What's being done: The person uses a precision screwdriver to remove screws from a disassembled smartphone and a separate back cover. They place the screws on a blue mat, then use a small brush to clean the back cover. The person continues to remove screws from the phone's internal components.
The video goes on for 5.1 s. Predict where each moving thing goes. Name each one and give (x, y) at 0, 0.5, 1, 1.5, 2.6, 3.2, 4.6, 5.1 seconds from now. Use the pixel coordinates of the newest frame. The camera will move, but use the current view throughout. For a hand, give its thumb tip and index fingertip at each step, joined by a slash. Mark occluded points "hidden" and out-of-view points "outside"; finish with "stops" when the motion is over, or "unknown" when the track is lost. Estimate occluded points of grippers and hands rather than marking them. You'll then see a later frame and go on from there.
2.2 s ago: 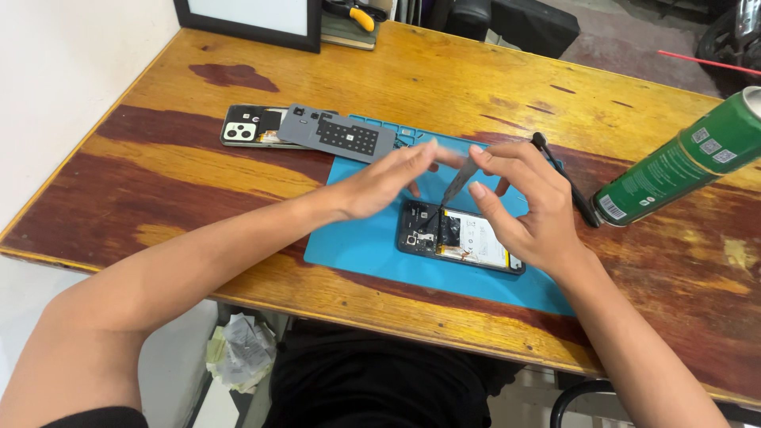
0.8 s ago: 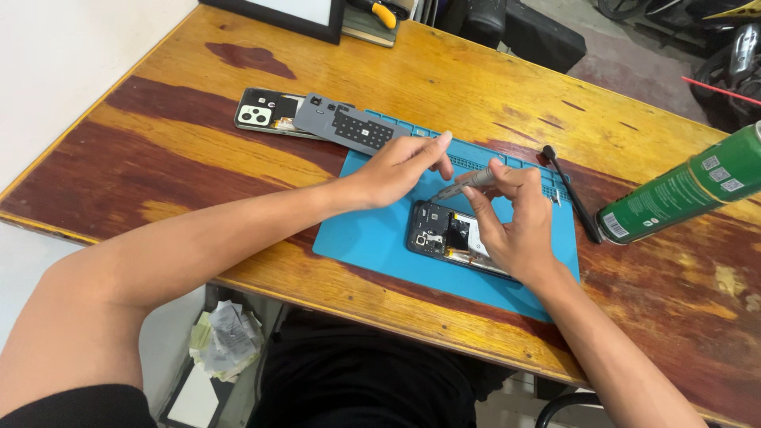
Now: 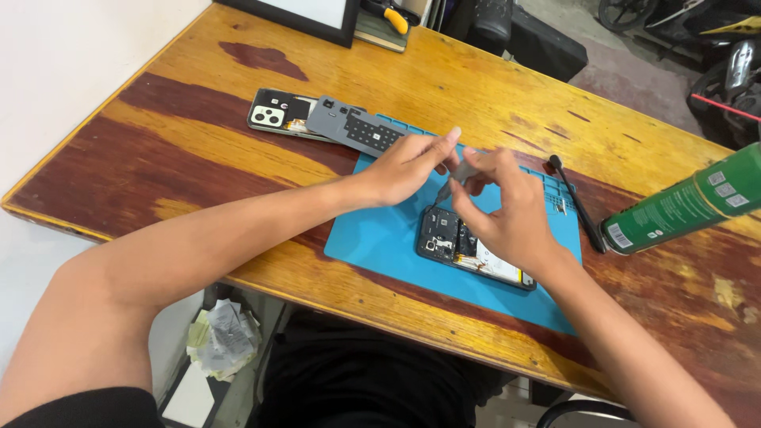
gray precision screwdriver: (454, 182) (451, 187) (457, 189) (456, 185) (461, 181) (467, 185) (469, 187) (469, 194)
left hand: (454, 136)/(454, 172) (449, 126)/(452, 171) (451, 127)/(451, 175) (453, 130)/(454, 180) (464, 137)/(461, 179) (453, 132)/(471, 166) (459, 126)/(434, 175) (450, 139)/(423, 184)
right hand: (455, 185)/(470, 158) (452, 193)/(472, 181) (457, 192)/(481, 183) (458, 186)/(477, 162) (473, 180)/(481, 155) (475, 185)/(486, 157) (473, 193)/(484, 164) (463, 202)/(484, 167)

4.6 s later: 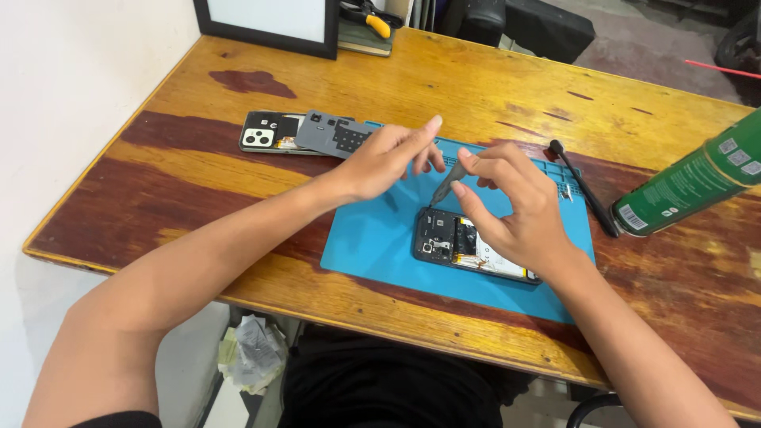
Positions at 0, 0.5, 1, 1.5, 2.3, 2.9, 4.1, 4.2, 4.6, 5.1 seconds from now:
gray precision screwdriver: (449, 182) (452, 188) (483, 165) (471, 176) (447, 185) (447, 178) (441, 187) (441, 186) (439, 189) (447, 191)
left hand: (434, 121)/(421, 173) (429, 135)/(411, 183) (436, 199)/(444, 192) (431, 204)/(432, 200) (439, 141)/(448, 179) (442, 203)/(438, 193) (412, 147)/(431, 171) (405, 159)/(447, 172) (440, 168)/(438, 191) (416, 119)/(397, 179)
right hand: (456, 187)/(461, 157) (449, 197)/(462, 159) (484, 164)/(515, 132) (472, 175)/(494, 142) (450, 192)/(459, 161) (453, 194)/(456, 151) (456, 192)/(454, 158) (455, 191)/(452, 158) (456, 189)/(455, 158) (449, 194)/(461, 169)

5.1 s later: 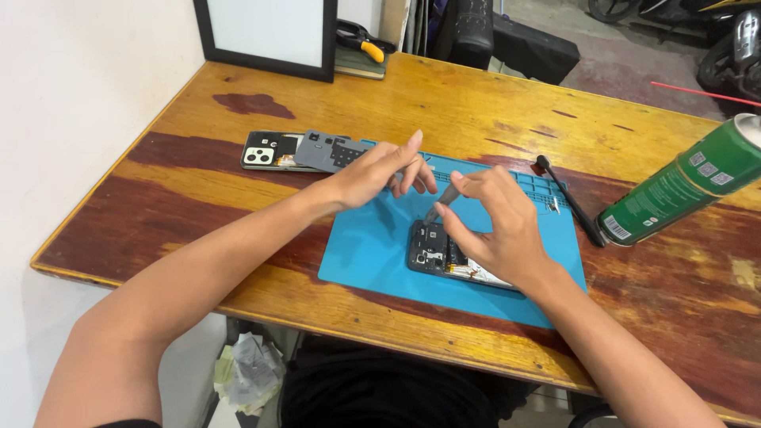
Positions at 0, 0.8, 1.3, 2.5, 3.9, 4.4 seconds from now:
gray precision screwdriver: (442, 202) (437, 219) (433, 222) (433, 221) (449, 190) (446, 189)
left hand: (412, 134)/(395, 191) (425, 149)/(424, 199) (418, 156)/(434, 217) (424, 150)/(400, 204) (430, 147)/(425, 192) (431, 150)/(427, 191)
right hand: (444, 204)/(455, 181) (438, 215)/(449, 189) (440, 220)/(448, 200) (439, 218)/(447, 199) (445, 194)/(467, 157) (443, 197)/(463, 160)

